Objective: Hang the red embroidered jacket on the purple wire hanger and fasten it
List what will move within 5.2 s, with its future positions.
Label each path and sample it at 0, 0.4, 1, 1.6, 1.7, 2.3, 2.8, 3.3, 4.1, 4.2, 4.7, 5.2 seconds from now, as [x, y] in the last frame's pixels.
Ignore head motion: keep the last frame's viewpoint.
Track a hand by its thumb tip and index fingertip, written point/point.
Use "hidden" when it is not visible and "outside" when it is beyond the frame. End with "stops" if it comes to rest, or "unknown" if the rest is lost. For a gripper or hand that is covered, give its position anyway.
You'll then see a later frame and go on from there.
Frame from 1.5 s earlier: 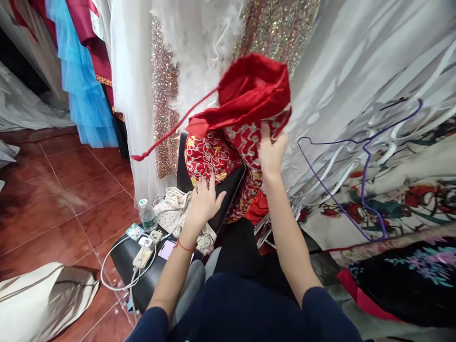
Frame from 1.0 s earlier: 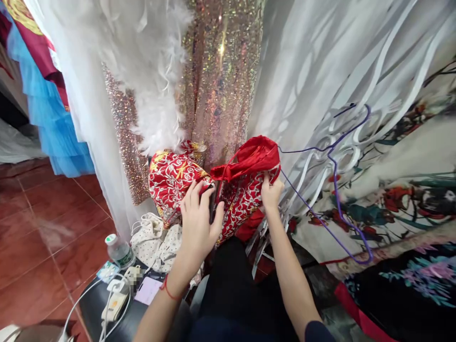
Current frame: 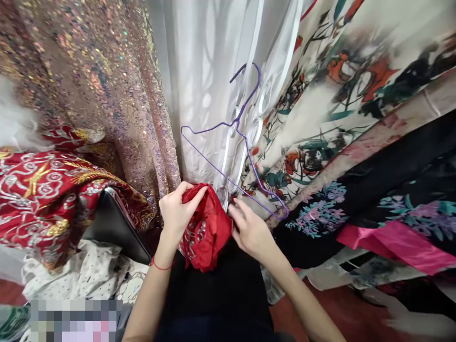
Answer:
red embroidered garment with drawstring: [205, 228] [203, 226] [206, 223] [182, 227] [187, 226] [216, 208] [227, 231] [240, 221] [226, 222] [224, 222] [223, 219] [222, 204]
purple wire hanger: [234, 147] [234, 147] [234, 147] [234, 147] [234, 147] [234, 147] [234, 147] [226, 149] [219, 146] [219, 147] [233, 146] [238, 142]
left hand: [202, 188]/[194, 194] [206, 176]/[192, 179] [166, 159]/[152, 170] [125, 156]/[113, 169] [131, 155]/[121, 167] [174, 154]/[169, 157] [224, 183]/[219, 174] [225, 190]/[210, 196] [223, 194]/[212, 199] [223, 193]/[213, 197] [173, 195]/[171, 196] [158, 129]/[154, 135]
right hand: [231, 227]/[218, 214] [222, 245]/[217, 234] [251, 227]/[236, 220] [232, 246]/[229, 248] [236, 248]/[234, 248] [293, 213]/[281, 212] [282, 238]/[268, 240] [303, 213]/[291, 211] [257, 179]/[252, 177] [255, 180]/[251, 173] [265, 176]/[263, 178] [274, 174]/[272, 176]

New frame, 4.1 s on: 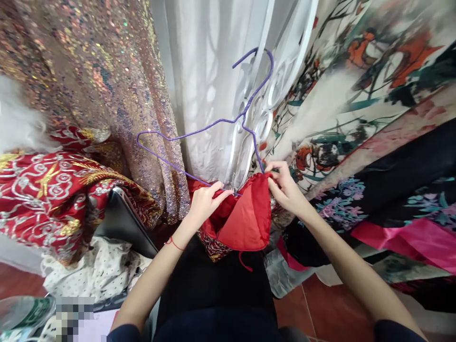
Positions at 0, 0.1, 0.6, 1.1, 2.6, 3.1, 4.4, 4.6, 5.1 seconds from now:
red embroidered garment with drawstring: [234, 220] [232, 220] [230, 216] [230, 202] [226, 199] [232, 195] [242, 189] [241, 186] [244, 185]
purple wire hanger: [228, 143] [228, 143] [242, 141] [248, 137] [256, 119] [262, 110] [261, 125] [258, 125] [257, 123]
left hand: [231, 191]/[219, 197] [230, 191]/[219, 194] [179, 193]/[177, 194] [162, 126]/[158, 132] [194, 160]/[194, 158] [205, 159]/[208, 152] [222, 148]/[215, 149] [220, 149]/[214, 151] [222, 154]/[215, 157]
right hand: [266, 176]/[261, 173] [264, 176]/[259, 169] [275, 172]/[272, 174] [284, 170]/[281, 172] [231, 142]/[223, 147] [225, 138]/[219, 143] [222, 195]/[217, 193] [205, 201]/[206, 202] [212, 198]/[209, 210]

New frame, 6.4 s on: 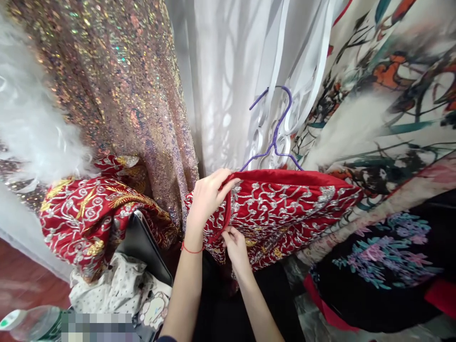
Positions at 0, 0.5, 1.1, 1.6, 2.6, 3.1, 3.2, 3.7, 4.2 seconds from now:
red embroidered garment with drawstring: [265, 215] [268, 215] [271, 215] [264, 214] [260, 212] [250, 214] [253, 214] [256, 219] [257, 222]
left hand: [239, 181]/[233, 182] [240, 181]/[234, 183] [238, 178]/[234, 173] [216, 242]/[219, 242] [219, 235]/[222, 232] [195, 189]/[191, 187] [197, 169]/[190, 167] [193, 166]/[192, 176] [208, 163]/[211, 170]
right hand: [221, 230]/[223, 235] [222, 231]/[221, 236] [227, 231]/[227, 233] [218, 234]/[218, 241] [222, 179]/[218, 183] [325, 183]/[314, 183] [345, 165]/[344, 166] [336, 199]/[340, 209] [344, 170]/[328, 171]

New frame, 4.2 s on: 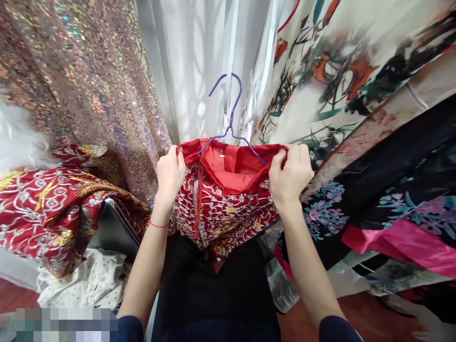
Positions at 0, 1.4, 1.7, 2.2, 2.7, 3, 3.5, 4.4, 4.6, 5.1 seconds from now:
red embroidered garment with drawstring: [224, 199] [228, 200] [230, 194] [233, 193] [235, 193] [234, 193] [233, 194] stops
left hand: [179, 150]/[183, 156] [172, 181]/[166, 176] [192, 226]/[189, 216] [195, 229]/[191, 217] [186, 232]/[187, 220] [184, 233]/[189, 224] [186, 232]/[190, 224] [189, 204]/[188, 197] [184, 205]/[181, 196] [188, 214]/[188, 209]
right hand: [287, 150]/[278, 153] [195, 196]/[194, 200] [190, 211]/[185, 215] [194, 213]/[192, 213] [185, 217]/[187, 219] [191, 213]/[194, 208] [190, 214]/[189, 211] [189, 214]/[190, 210] [192, 211]/[189, 207] [191, 210]/[190, 215]

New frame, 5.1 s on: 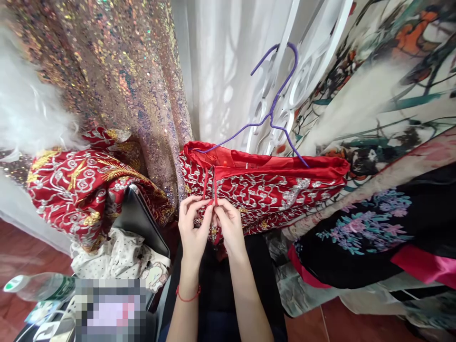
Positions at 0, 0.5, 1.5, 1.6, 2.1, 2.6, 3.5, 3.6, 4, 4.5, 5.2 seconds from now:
left hand: [209, 208]/[209, 203] [196, 210]/[200, 224] [192, 174]/[190, 165] [202, 173]/[202, 167] [198, 164]/[200, 171] [196, 177]/[201, 181] [221, 187]/[215, 186] [219, 183]/[215, 184] [206, 169]/[205, 173] [188, 161]/[189, 163] [209, 170]/[208, 152]
right hand: [214, 205]/[211, 209] [224, 201]/[220, 202] [226, 185]/[228, 179] [216, 185]/[220, 177] [222, 163]/[218, 166] [227, 172]/[224, 176] [214, 179]/[207, 181] [215, 175]/[208, 177] [217, 168]/[213, 168] [241, 160]/[236, 158] [244, 166]/[240, 163]

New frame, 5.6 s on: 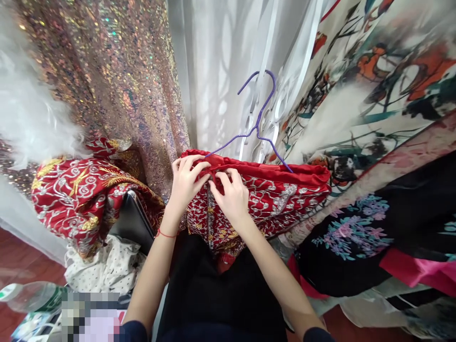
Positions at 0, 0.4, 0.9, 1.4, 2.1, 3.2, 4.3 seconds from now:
red embroidered garment with drawstring: [245, 201] [248, 201] [246, 202] [245, 202] [244, 201] [238, 201] [237, 217]
left hand: [209, 173]/[211, 166] [210, 175]/[210, 169] [202, 175]/[205, 173] [202, 183]/[199, 176] [179, 178]/[180, 177] [193, 158]/[194, 160] [160, 199]/[143, 175]
right hand: [214, 180]/[217, 178] [215, 178]/[214, 172] [222, 185]/[219, 189] [218, 182]/[213, 178] [217, 183]/[219, 188] [287, 182]/[295, 179] [273, 194]/[301, 172]

